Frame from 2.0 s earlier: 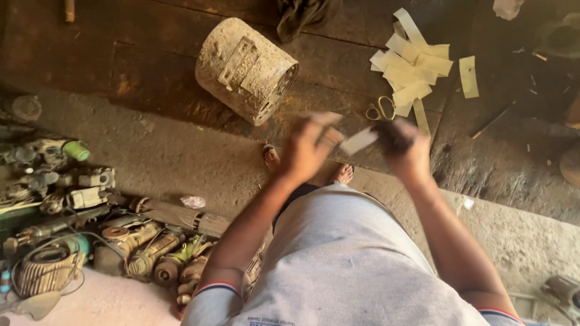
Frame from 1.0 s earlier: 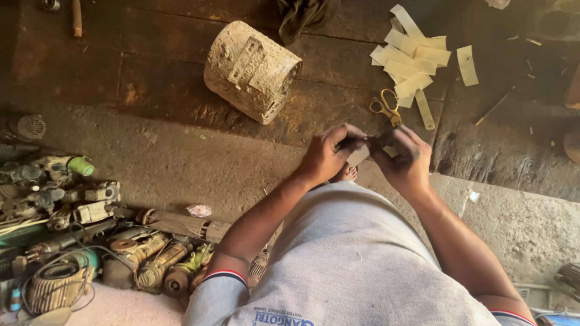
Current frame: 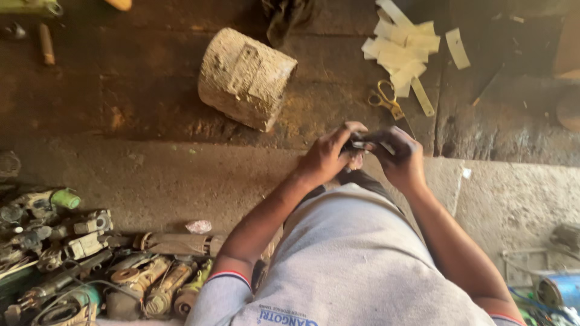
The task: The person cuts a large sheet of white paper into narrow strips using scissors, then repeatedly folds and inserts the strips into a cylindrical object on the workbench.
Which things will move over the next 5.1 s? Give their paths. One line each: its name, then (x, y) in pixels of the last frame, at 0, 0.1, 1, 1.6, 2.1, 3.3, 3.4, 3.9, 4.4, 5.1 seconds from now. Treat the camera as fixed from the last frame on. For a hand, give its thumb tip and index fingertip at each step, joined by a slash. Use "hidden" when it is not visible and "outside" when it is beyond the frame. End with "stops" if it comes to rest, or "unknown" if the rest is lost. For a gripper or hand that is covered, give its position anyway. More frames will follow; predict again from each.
white paper strip: (358, 145) (360, 140) (357, 143) (363, 143) (360, 143) (368, 150) (367, 145) (346, 118) stops
left hand: (360, 149)/(361, 129) (358, 145)/(356, 126) (296, 101)/(285, 97) (363, 142)/(364, 136) (362, 137)/(364, 130) (372, 141)/(368, 135) (371, 137)/(368, 134) (356, 131)/(357, 128) (349, 138)/(358, 120) (354, 131)/(360, 126)
right hand: (369, 147)/(371, 138) (368, 148)/(370, 135) (375, 142)/(378, 136) (376, 143)/(376, 136) (370, 148)/(372, 138) (376, 145)/(380, 139) (376, 142)/(380, 137) (380, 119)/(390, 99) (368, 116)/(375, 113) (369, 112)/(373, 102)

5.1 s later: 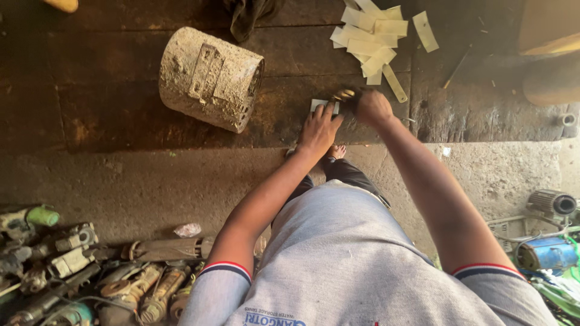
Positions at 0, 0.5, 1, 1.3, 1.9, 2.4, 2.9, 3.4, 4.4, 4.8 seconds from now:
brass-handled scissors: (362, 101) (377, 122) (368, 117) (361, 128) (366, 121) (361, 102) (368, 95) stops
white paper strip: (324, 107) (347, 123) (332, 116) (325, 113) (326, 111) (314, 112) (299, 113) (266, 86) hidden hidden
crusty cylindrical motor housing: (211, 80) (211, 80) (211, 80) (211, 80) (211, 80) (211, 80) (211, 80) (211, 80) (211, 80) (228, 76)
left hand: (332, 124)/(338, 118) (347, 138)/(338, 127) (336, 106)/(335, 103) (333, 135)/(335, 126) (336, 141)/(336, 124) (328, 131)/(339, 121) (299, 115)/(297, 108) (272, 130)/(264, 127) (182, 94)/(173, 96) (185, 74)/(189, 76)
right hand: (346, 103)/(349, 93) (355, 116)/(357, 113) (357, 114)/(366, 108) (354, 123)/(351, 112) (352, 119)/(348, 112) (348, 110)/(362, 90) (312, 127)/(306, 105) (267, 90)/(265, 80) (265, 83)/(265, 65) (266, 86)/(266, 76)

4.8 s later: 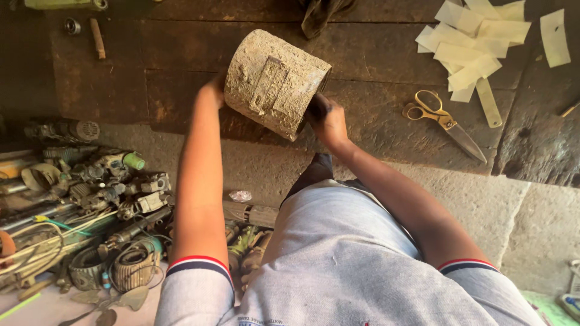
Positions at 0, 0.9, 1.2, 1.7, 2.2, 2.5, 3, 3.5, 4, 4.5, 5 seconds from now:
white paper strip: hidden hidden hidden hidden (360, 184) (356, 208) (365, 215) (349, 214) (340, 198) (337, 211) (346, 206)
crusty cylindrical motor housing: (276, 84) (272, 91) (271, 92) (249, 110) stops
left hand: (236, 81)/(240, 81) (240, 88)/(238, 92) (239, 80)/(238, 86) (166, 122)/(175, 115) (356, 185)/(358, 177) (356, 201)/(360, 195) (363, 209)/(362, 199) (351, 209)/(346, 202) (338, 207)/(341, 185) (340, 204)/(341, 200) (346, 199)/(347, 192)
right hand: (306, 112)/(309, 101) (294, 136)/(285, 126) (340, 101)/(338, 93) (417, 80)/(419, 72) (371, 188)/(372, 180) (366, 221)/(364, 213) (375, 202)/(380, 201) (358, 209)/(357, 201) (358, 197)/(363, 185) (348, 215)/(350, 207) (357, 199)/(361, 197)

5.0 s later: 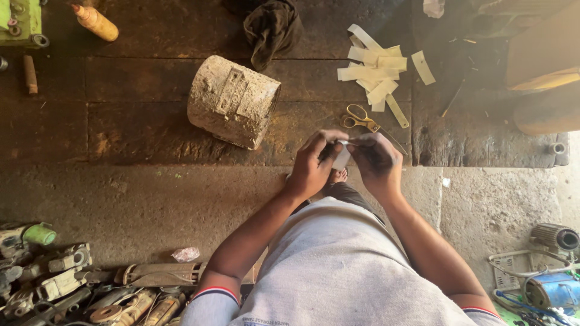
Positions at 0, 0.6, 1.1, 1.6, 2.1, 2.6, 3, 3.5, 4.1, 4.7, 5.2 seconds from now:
brass-handled scissors: (370, 125) (370, 125) (370, 125) (366, 118) (362, 130) (367, 138) (363, 130) (384, 138) (363, 144) (368, 142) (363, 115)
white paper strip: (342, 156) (351, 160) (348, 149) (326, 122) (328, 120) (332, 122) (327, 123) (354, 135) (335, 124) (337, 122) (316, 119)
left hand: (340, 148)/(342, 139) (345, 150)/(344, 146) (352, 138)/(349, 136) (337, 139)/(337, 133) (344, 144)/(340, 131) (334, 146)/(341, 134) (338, 135)/(351, 127) (352, 132)/(350, 128) (336, 152)/(340, 136) (343, 158)/(344, 137) (336, 137)/(342, 129)
right hand: (349, 148)/(353, 144) (356, 151)/(355, 147) (356, 142)/(357, 137) (362, 127)/(366, 101) (353, 129)/(356, 124) (355, 132)/(351, 122) (355, 131)/(355, 131) (360, 130)/(362, 127) (356, 138)/(358, 130) (360, 136)/(355, 126) (357, 122)/(371, 101)

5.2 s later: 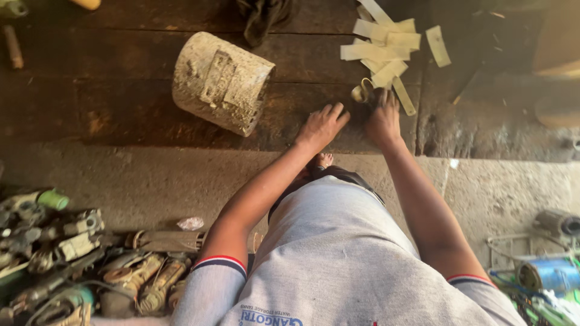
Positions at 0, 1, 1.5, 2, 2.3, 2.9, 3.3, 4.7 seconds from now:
white paper strip: (318, 103) (270, 96) (271, 88) (273, 92) hidden hidden hidden hidden
left hand: (337, 122)/(345, 114) (274, 130)/(269, 131) (268, 127)/(262, 130) (272, 126)/(267, 127) (275, 126)/(269, 127) (273, 132)/(267, 129) (282, 132)/(278, 131) (338, 133)/(339, 127)
right hand: (362, 107)/(379, 84) (266, 97)/(266, 92) (264, 93)/(268, 81) (265, 92)/(270, 82) (266, 89)/(266, 86) (265, 98)/(258, 91) (328, 58)/(332, 44) (349, 147)/(346, 136)

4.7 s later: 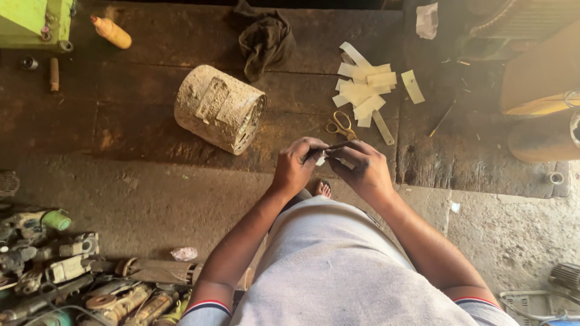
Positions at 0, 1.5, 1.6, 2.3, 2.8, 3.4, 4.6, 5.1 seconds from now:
brass-handled scissors: (348, 133) (348, 133) (348, 133) (348, 133) (348, 133) (359, 127) (359, 130) (364, 143)
white paper strip: (322, 158) (309, 154) (310, 157) (315, 165) (319, 165) hidden (318, 128) (337, 138)
left hand: (322, 152)/(323, 146) (305, 160)/(301, 133) (308, 161)/(310, 145) (317, 152)/(317, 145) (316, 152)/(318, 151) (328, 119)/(329, 122) (324, 147)/(328, 143) (329, 144)/(325, 138)
right hand: (332, 163)/(329, 153) (325, 156)/(325, 145) (322, 156)/(323, 150) (324, 150)/(326, 146) (326, 156)/(327, 151) (345, 136)/(355, 117) (344, 132)/(343, 121) (340, 137)/(342, 136)

